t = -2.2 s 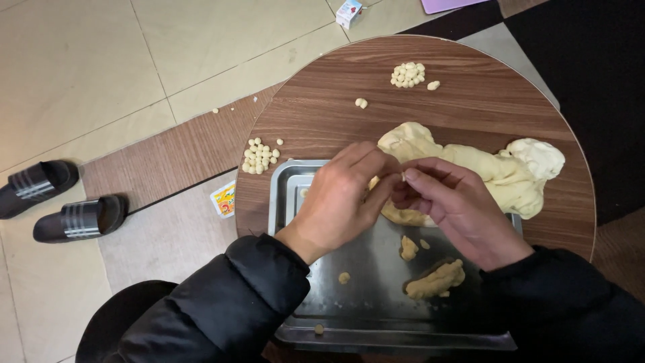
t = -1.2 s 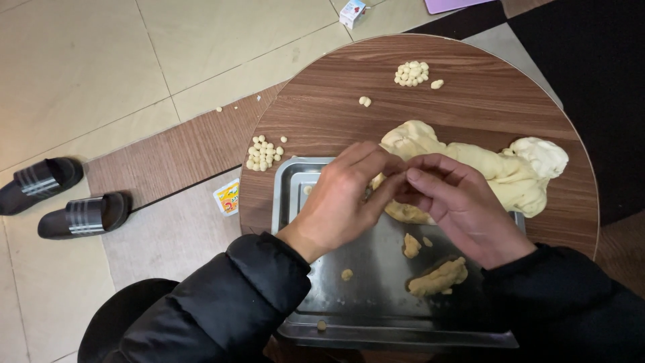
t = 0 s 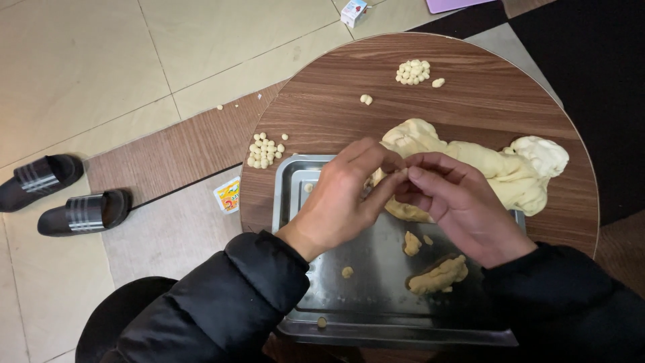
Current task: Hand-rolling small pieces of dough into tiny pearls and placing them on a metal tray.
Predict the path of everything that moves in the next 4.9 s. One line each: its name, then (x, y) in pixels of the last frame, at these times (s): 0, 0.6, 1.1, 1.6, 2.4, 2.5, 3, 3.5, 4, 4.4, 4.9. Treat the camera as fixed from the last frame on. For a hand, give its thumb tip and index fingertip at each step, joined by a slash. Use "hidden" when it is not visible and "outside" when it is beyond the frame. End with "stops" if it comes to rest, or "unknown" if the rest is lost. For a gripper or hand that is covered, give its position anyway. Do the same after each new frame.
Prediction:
tiny dough pearl: (406, 172) (406, 173) (406, 175) (405, 173) (403, 177) (403, 175) (402, 172) (343, 204) (300, 227) (307, 219) (305, 218)
left hand: (403, 173)/(406, 164) (401, 174)/(404, 170) (400, 175)/(405, 170) (402, 173)/(409, 165) (401, 171)/(403, 170) (398, 168)/(408, 166) (399, 176)/(404, 168) (339, 210)/(346, 203) (298, 219)/(300, 213) stops
right hand: (410, 173)/(401, 163) (412, 168)/(398, 167) (410, 170)/(399, 167) (410, 169)/(401, 164) (409, 170)/(397, 167) (409, 172)/(399, 165) (407, 170)/(396, 159) (359, 210)/(348, 200) (366, 198)/(360, 197) (367, 191)/(359, 192) (369, 190)/(361, 192)

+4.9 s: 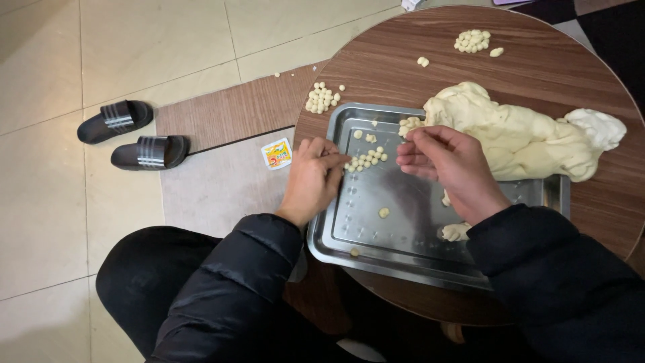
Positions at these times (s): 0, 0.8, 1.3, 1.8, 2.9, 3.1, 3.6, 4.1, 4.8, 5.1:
tiny dough piece: hidden hidden hidden (450, 155) (445, 127) (441, 125) (447, 121) (446, 123) (443, 123) (449, 118)
left hand: (342, 166)/(348, 163) (402, 124)/(403, 131) (404, 146)/(419, 141) (413, 158)/(434, 146) (445, 111)/(441, 124) (444, 109)/(436, 123) (443, 119)/(447, 115) (444, 122)/(449, 117) (434, 115)/(440, 116) (447, 116)/(456, 105)
right hand: (416, 132)/(407, 137) (480, 154)/(477, 148) (445, 158)/(449, 150) (453, 152)/(453, 153) (452, 123)/(433, 140) (452, 121)/(428, 132) (450, 124)/(447, 122) (451, 126)/(444, 123) (449, 129)/(439, 126) (456, 125)/(448, 118)

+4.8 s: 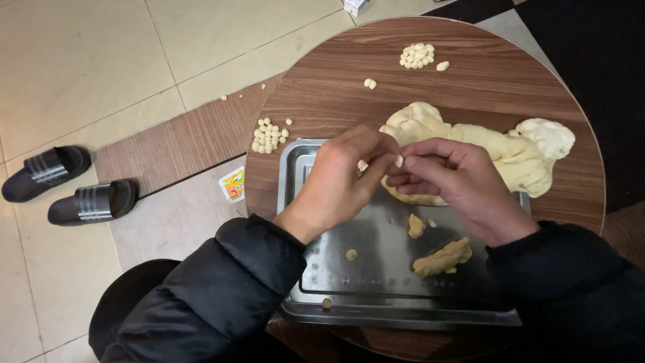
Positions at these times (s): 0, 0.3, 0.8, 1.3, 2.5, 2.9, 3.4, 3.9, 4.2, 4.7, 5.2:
left hand: (388, 156)/(395, 156) (401, 159)/(410, 145) (394, 155)/(394, 152) (398, 160)/(394, 154) (394, 156)/(398, 153) (398, 160)/(397, 157) (400, 160)/(399, 154) (399, 160)/(398, 153) (395, 156)/(403, 149) (398, 158)/(397, 156) (395, 156)/(398, 152)
right hand: (406, 164)/(396, 159) (413, 159)/(404, 151) (411, 159)/(403, 153) (411, 158)/(400, 149) (410, 159)/(400, 153) (412, 156)/(400, 152) (412, 157)/(400, 147) (411, 156)/(401, 146) (409, 159)/(399, 152) stops

